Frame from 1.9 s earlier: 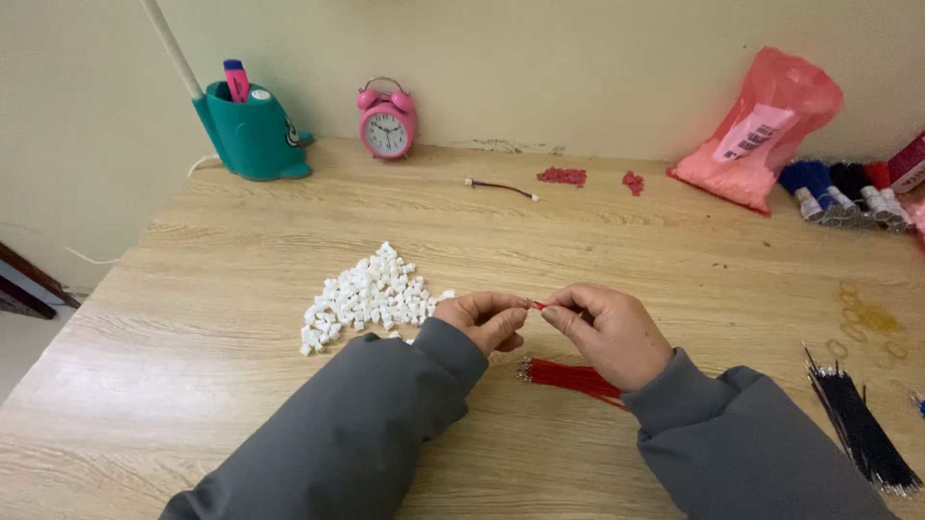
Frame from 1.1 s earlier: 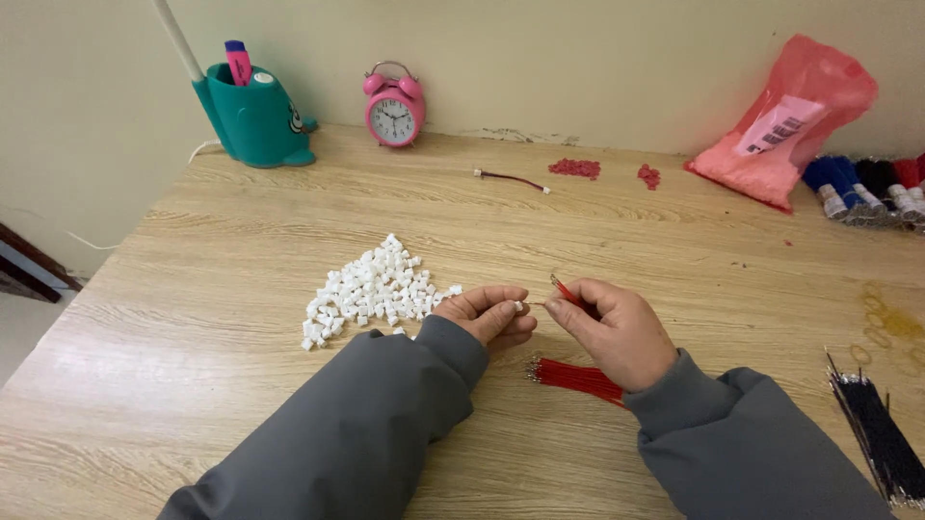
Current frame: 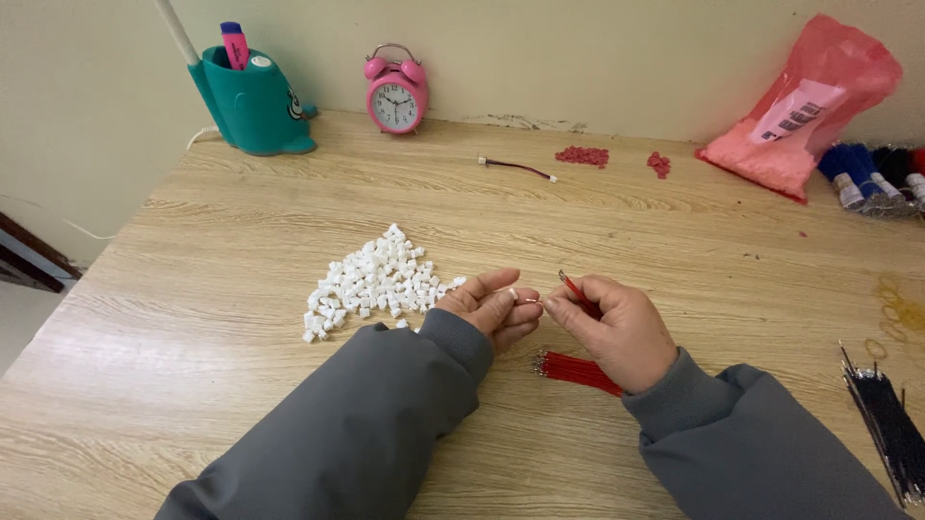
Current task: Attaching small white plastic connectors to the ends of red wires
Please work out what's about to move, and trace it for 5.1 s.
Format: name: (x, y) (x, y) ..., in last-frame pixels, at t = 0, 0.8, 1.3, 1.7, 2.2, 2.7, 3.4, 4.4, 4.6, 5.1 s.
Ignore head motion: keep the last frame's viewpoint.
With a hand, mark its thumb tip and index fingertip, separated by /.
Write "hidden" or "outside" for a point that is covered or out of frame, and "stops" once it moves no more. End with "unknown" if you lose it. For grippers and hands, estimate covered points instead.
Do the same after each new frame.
small bunch of red wires: (578, 293) (570, 297) (570, 298) (569, 299) (566, 302) (564, 300) (564, 298) (554, 299) stops
left hand: (511, 297)/(518, 278) (516, 302)/(524, 286) (519, 304)/(529, 289) (521, 303)/(530, 289) (522, 303)/(529, 288) (524, 303)/(526, 292) (469, 266)/(476, 241) (470, 283)/(468, 277) (505, 283)/(504, 271) (529, 298)/(530, 290)

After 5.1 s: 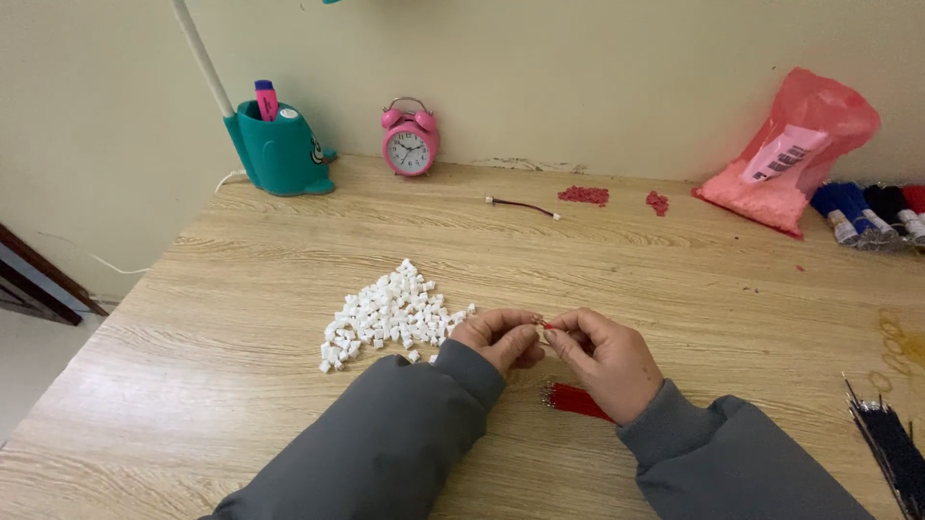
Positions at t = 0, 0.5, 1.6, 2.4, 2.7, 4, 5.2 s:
small bunch of red wires: (554, 328) (555, 332) (564, 328) (567, 329) (564, 329) (558, 334) (554, 347)
left hand: (535, 329)/(536, 322) (536, 329)/(536, 326) (521, 318)/(529, 321) (524, 321)/(531, 324) (523, 318)/(529, 323) (533, 327)/(536, 329) (483, 312)/(477, 315)

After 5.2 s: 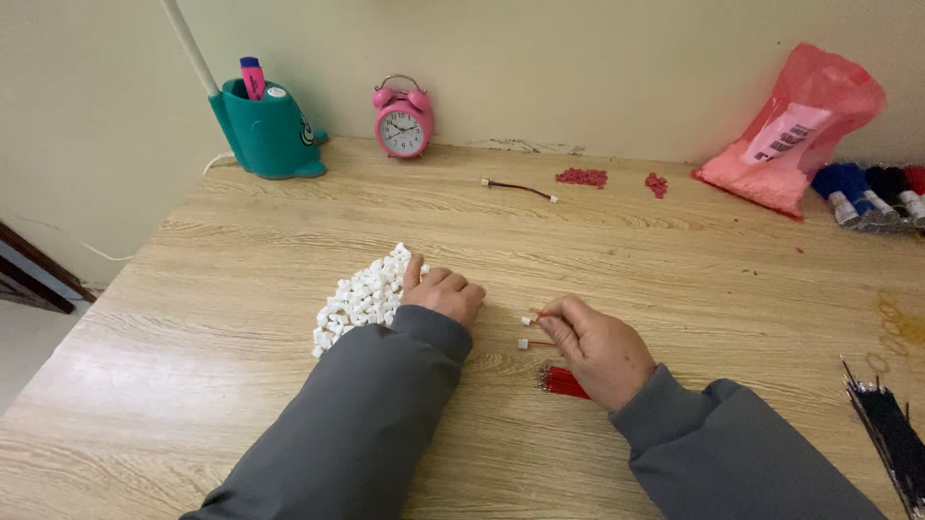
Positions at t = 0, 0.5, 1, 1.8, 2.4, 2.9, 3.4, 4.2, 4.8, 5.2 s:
small bunch of red wires: (549, 329) (545, 310) (541, 316) (543, 318) (557, 309) (557, 310) (558, 310) (559, 311) (549, 311) (553, 321)
left hand: (477, 295)/(471, 297) (529, 311)/(528, 308) (528, 314)/(527, 310) (530, 312)/(527, 311) (519, 307)/(522, 304) (512, 306)/(520, 303) (513, 304)/(520, 303) (516, 306)/(520, 304) (521, 309)/(526, 308) (458, 283)/(460, 265)

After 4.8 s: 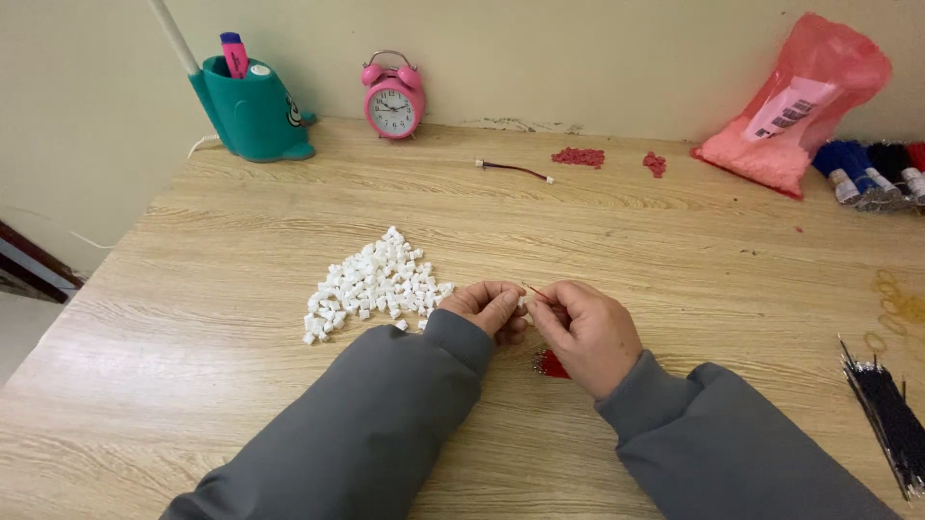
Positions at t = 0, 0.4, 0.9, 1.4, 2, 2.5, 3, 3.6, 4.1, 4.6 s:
white plastic connector: hidden (517, 330) (516, 322) (514, 307) hidden hidden hidden hidden hidden hidden
left hand: (516, 294)/(522, 293) (453, 269)/(454, 251) (444, 336)/(447, 318) (470, 315)/(461, 304) (496, 291)/(503, 278) (499, 293)/(504, 281) (505, 296)/(509, 285) stops
right hand: (534, 303)/(536, 305) (545, 297)/(540, 293) (544, 325)/(535, 319) (550, 300)/(547, 302) (531, 295)/(525, 289) (532, 301)/(528, 298) (536, 301)/(534, 301) stops

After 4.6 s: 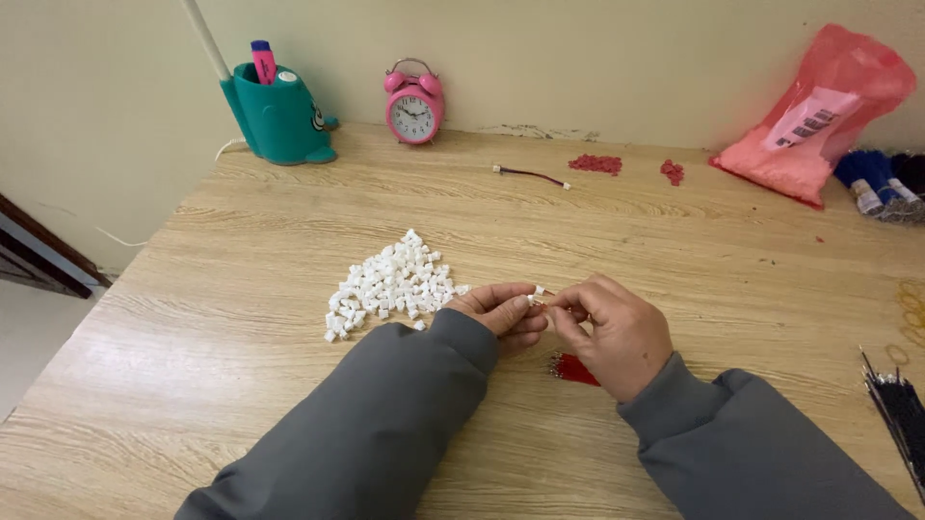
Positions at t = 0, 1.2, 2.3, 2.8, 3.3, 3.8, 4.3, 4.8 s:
small bunch of red wires: (556, 300) (560, 300) (570, 326) stops
large bundle of red wires: (577, 370) (577, 370) (577, 370) (603, 395) (583, 423) (567, 423) stops
handful of red wires: hidden hidden hidden (595, 323) (600, 303) (582, 310) (567, 315) (567, 316)
left hand: (525, 300)/(531, 290) (531, 304)/(537, 296) (482, 361)/(487, 337) (568, 400)/(580, 362) (551, 409)/(555, 408) (560, 340)/(526, 288) (481, 299)/(461, 247) (432, 356)/(357, 255)
right hand: (555, 308)/(557, 309) (550, 310)/(546, 306) (581, 374)/(590, 370) (598, 330)/(595, 330) (597, 314)/(601, 329) (528, 351)/(511, 343) (556, 326)/(555, 324) (555, 325)/(553, 326)

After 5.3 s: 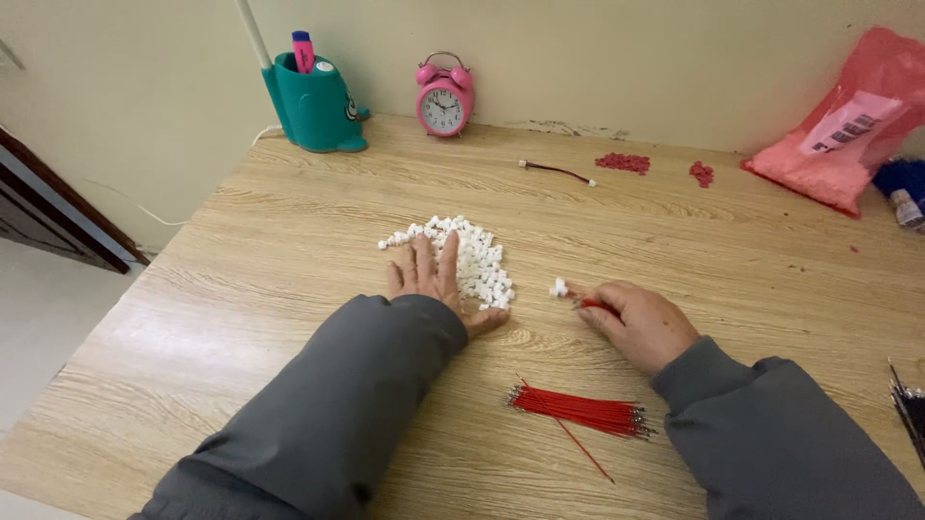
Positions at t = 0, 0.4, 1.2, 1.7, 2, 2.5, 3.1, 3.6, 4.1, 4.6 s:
left hand: (506, 319)/(452, 229) (515, 318)/(514, 284) (465, 307)/(465, 293) (504, 300)/(506, 289) (527, 297)/(523, 286) (524, 292)/(521, 284) (545, 312)/(545, 308) (537, 308)/(550, 299) (548, 315)/(550, 303) (549, 320)/(546, 302)
right hand: (584, 312)/(587, 312) (583, 310)/(584, 309) (577, 314)/(577, 313) (577, 312)/(576, 312) (576, 311)/(576, 310) (577, 308)/(577, 306) (563, 315)/(563, 317) (565, 312)/(563, 306) (564, 312)/(559, 308) (563, 317)/(559, 318)

